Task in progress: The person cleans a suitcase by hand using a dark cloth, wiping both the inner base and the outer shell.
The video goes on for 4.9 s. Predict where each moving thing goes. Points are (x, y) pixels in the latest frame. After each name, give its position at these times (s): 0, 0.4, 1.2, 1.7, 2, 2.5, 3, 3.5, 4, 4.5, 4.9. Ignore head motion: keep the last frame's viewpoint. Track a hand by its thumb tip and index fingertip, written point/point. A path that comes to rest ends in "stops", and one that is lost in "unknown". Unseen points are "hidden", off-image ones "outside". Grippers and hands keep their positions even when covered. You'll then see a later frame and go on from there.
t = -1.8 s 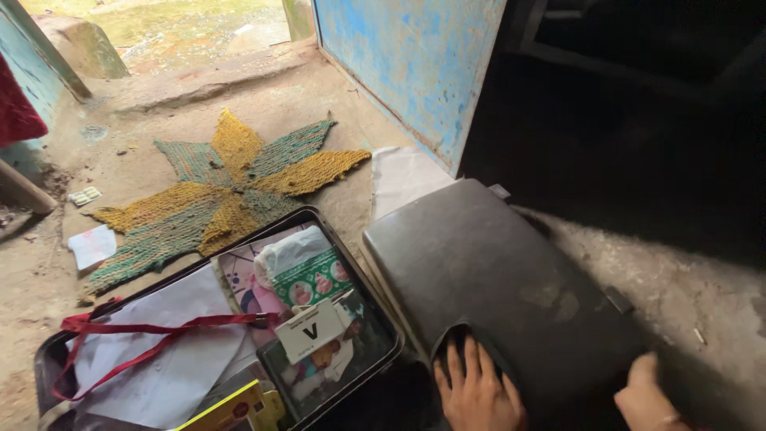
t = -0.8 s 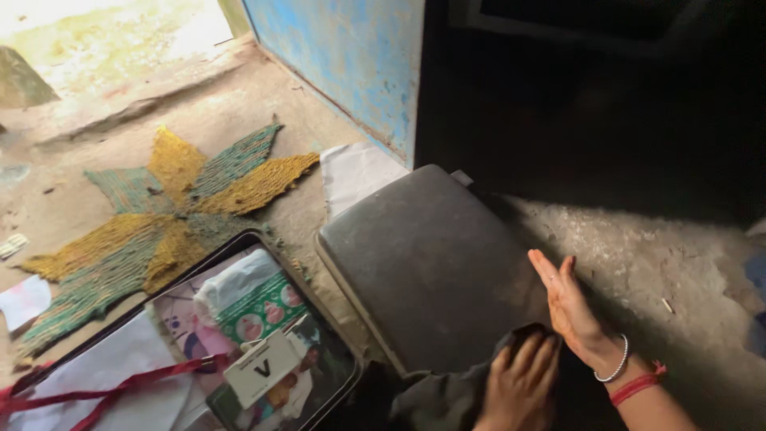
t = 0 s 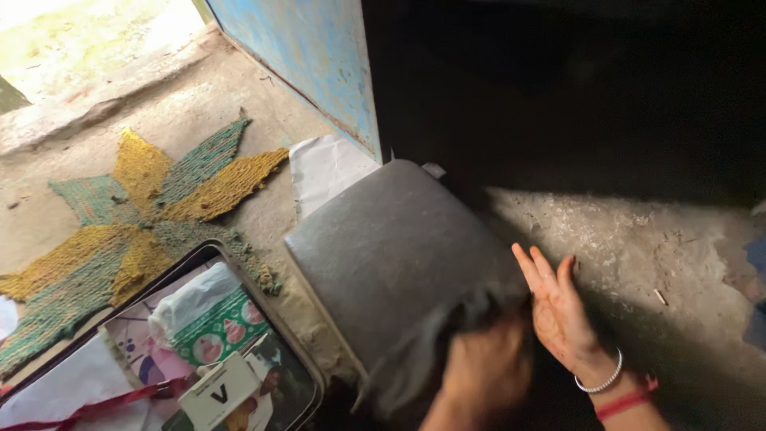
dark grey suitcase shell: (413, 275) (412, 297) (411, 282) (446, 282) (456, 262) (453, 251) (455, 249) (461, 252) (460, 246) (462, 243) (465, 253)
dark cloth: (431, 353) (377, 267) (311, 299) (373, 429) (379, 405) (367, 389) (365, 383) (412, 385) (358, 345) (410, 394) (406, 395)
left hand: (517, 342)/(508, 316) (399, 264)/(392, 250) (331, 297)/(297, 289) (452, 381)/(418, 349) (438, 323)/(407, 303) (427, 298)/(395, 283) (396, 254)/(375, 255) (494, 352)/(463, 335) (380, 249)/(355, 242) (482, 328)/(447, 315) (474, 343)/(439, 326)
right hand: (572, 260)/(528, 249) (510, 282)/(517, 256) (393, 316)/(397, 233) (422, 310)/(403, 234) (397, 286)/(391, 237) (463, 245)/(431, 222) (465, 250)/(427, 225) (467, 250)/(431, 225) (462, 246)/(433, 224) (466, 241)/(431, 221) (415, 281)/(409, 244)

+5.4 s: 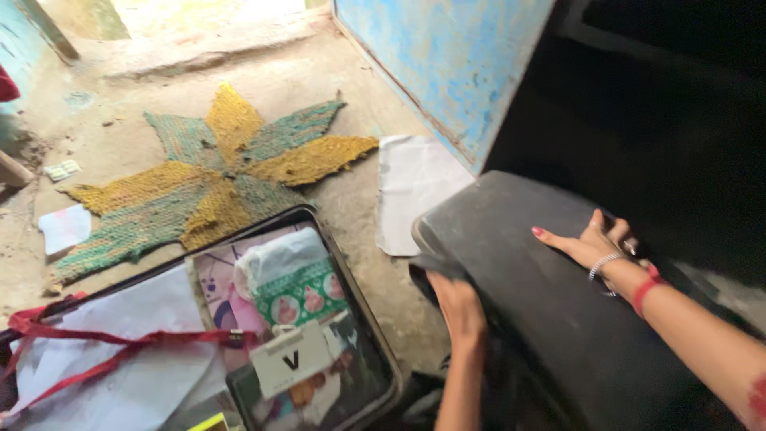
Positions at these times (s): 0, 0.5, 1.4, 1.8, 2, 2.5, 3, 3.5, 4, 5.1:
dark grey suitcase shell: (569, 299) (572, 296) (616, 336) (609, 335) (613, 353) (610, 353) (607, 354) (614, 351) (609, 348) (604, 350)
dark cloth: (437, 281) (420, 281) (493, 404) (463, 413) outside (434, 375) (429, 417) (423, 343) (423, 322) (421, 349)
left hand: (458, 278)/(435, 254) (434, 239)/(423, 235) (472, 349)/(428, 316) (424, 382)/(445, 353) outside/(410, 392) (480, 356)/(456, 316) outside/(428, 383) (473, 321)/(445, 286) (473, 288)/(446, 264) (468, 347)/(451, 316)
right hand: (537, 233)/(607, 210) (538, 265)/(588, 211) (496, 380)/(493, 270) (477, 365)/(479, 273) (466, 372)/(455, 342) (506, 386)/(494, 282) (505, 393)/(479, 274) (503, 391)/(479, 272) (502, 382)/(482, 270) (500, 380)/(485, 264)

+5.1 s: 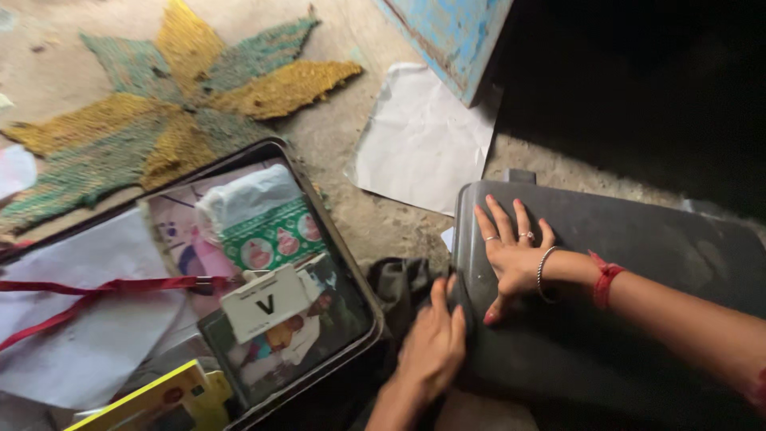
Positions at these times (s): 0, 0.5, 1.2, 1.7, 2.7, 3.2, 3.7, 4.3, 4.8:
dark grey suitcase shell: (604, 299) (609, 295) (605, 295) (616, 327) (590, 249) (586, 268) (594, 269) (602, 275) (595, 279)
dark cloth: (409, 299) (404, 275) (406, 285) (404, 407) (421, 263) (419, 297) (416, 284) (414, 290) (428, 358)
left hand: (460, 297)/(443, 264) (462, 244)/(438, 227) (462, 268)/(439, 249) outside/(471, 390) (450, 213)/(427, 193) (446, 242)/(420, 227) (433, 208)/(424, 200) (449, 209)/(413, 193) (558, 343)/(493, 318)
right hand: (492, 328)/(482, 209) (491, 324)/(483, 208) (492, 325)/(481, 207) (496, 309)/(502, 222) (480, 247)/(503, 159) (470, 247)/(497, 159) stops

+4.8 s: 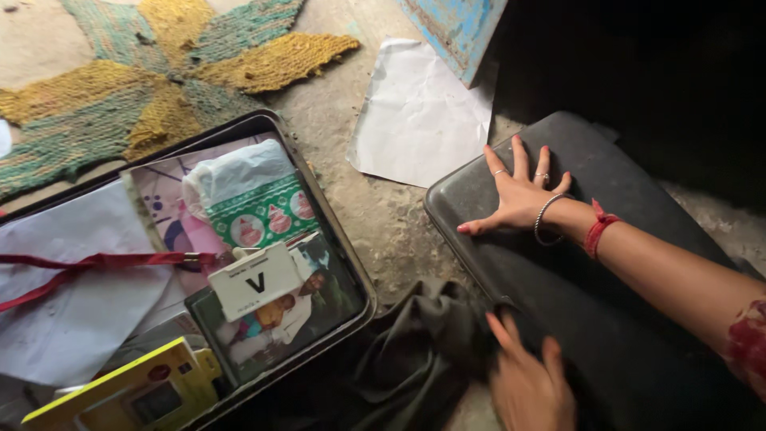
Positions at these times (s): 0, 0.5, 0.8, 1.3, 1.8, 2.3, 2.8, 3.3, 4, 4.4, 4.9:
dark grey suitcase shell: (592, 275) (603, 281) (603, 281) (594, 280) (595, 276) (598, 283) (536, 233) (526, 229) (549, 282) (568, 249) (560, 234)
dark cloth: (419, 353) (425, 357) (417, 353) (419, 356) (428, 350) (414, 364) (394, 327) (400, 308) (408, 378) (416, 349) (412, 368)
left hand: (553, 340)/(487, 313) (554, 342)/(497, 325) (520, 319)/(481, 310) (522, 338)/(483, 319) (541, 367)/(495, 332) (500, 311)/(463, 297) (422, 242)/(426, 206) (440, 301)/(410, 277) (417, 382)/(410, 370) (405, 280)/(399, 270) (466, 376)/(446, 343)
right hand: (464, 240)/(490, 149) (463, 237)/(489, 151) (462, 240)/(488, 152) (462, 240)/(485, 153) (462, 237)/(487, 151) (453, 235)/(483, 156) (464, 246)/(477, 182) (464, 245)/(476, 183) (463, 338)/(449, 296) (467, 260)/(463, 217) (466, 244)/(464, 209)

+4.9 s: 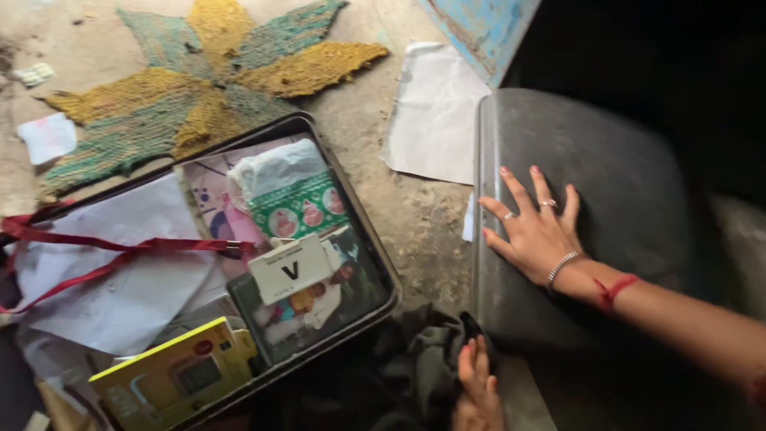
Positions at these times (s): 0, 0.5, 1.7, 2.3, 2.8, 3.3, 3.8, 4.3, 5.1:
dark grey suitcase shell: (580, 225) (576, 221) (568, 230) (590, 236) (642, 252) (581, 237) (576, 240) (555, 266) (547, 253)
dark cloth: (431, 359) (414, 357) (386, 399) (423, 359) (423, 359) (439, 364) (454, 369) (433, 314) (474, 255)
left hand: (486, 367)/(466, 334) (475, 353)/(460, 317) (445, 406)/(422, 366) (520, 245)/(473, 238) (581, 180)/(563, 192) outside/(743, 158) (440, 360)/(430, 364) (584, 276)/(563, 234) (488, 191)/(457, 170)
right hand: (486, 235)/(484, 202) (484, 232)/(481, 195) (617, 221)/(676, 222) (695, 248)/(685, 264) (742, 254)/(711, 281) (738, 258)/(742, 271) (763, 275)/(749, 276) (679, 301)/(737, 293) (619, 242)/(649, 211)

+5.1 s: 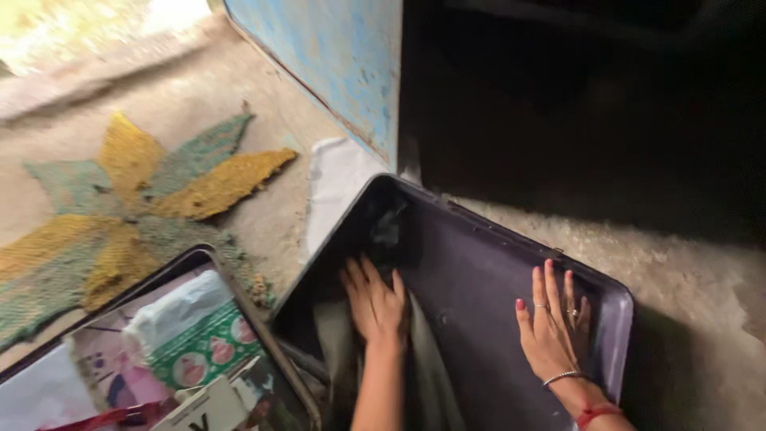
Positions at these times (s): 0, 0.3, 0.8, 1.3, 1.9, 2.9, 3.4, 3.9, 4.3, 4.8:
dark grey suitcase shell: (461, 323) (464, 328) (471, 333) (467, 346) (469, 340) (473, 326) (457, 327) (454, 314) (448, 326) (451, 327)
dark cloth: (389, 341) (421, 356) (407, 356) (407, 345) (408, 344) (437, 407) (426, 403) (444, 412) outside outside
left hand: (397, 270)/(365, 255) (507, 356)/(519, 335) (400, 255)/(380, 242) (513, 309)/(505, 274) (428, 247)/(402, 214) outside outside (623, 375)/(624, 346) outside (636, 419)/(642, 406)
right hand: (520, 301)/(540, 266) (522, 302)/(536, 267) (522, 312)/(542, 269) (537, 299)/(585, 265) (571, 287)/(592, 261) (575, 304)/(602, 270) (586, 310)/(593, 274) (606, 298)/(597, 273) (577, 316)/(586, 273) (599, 322)/(588, 272)

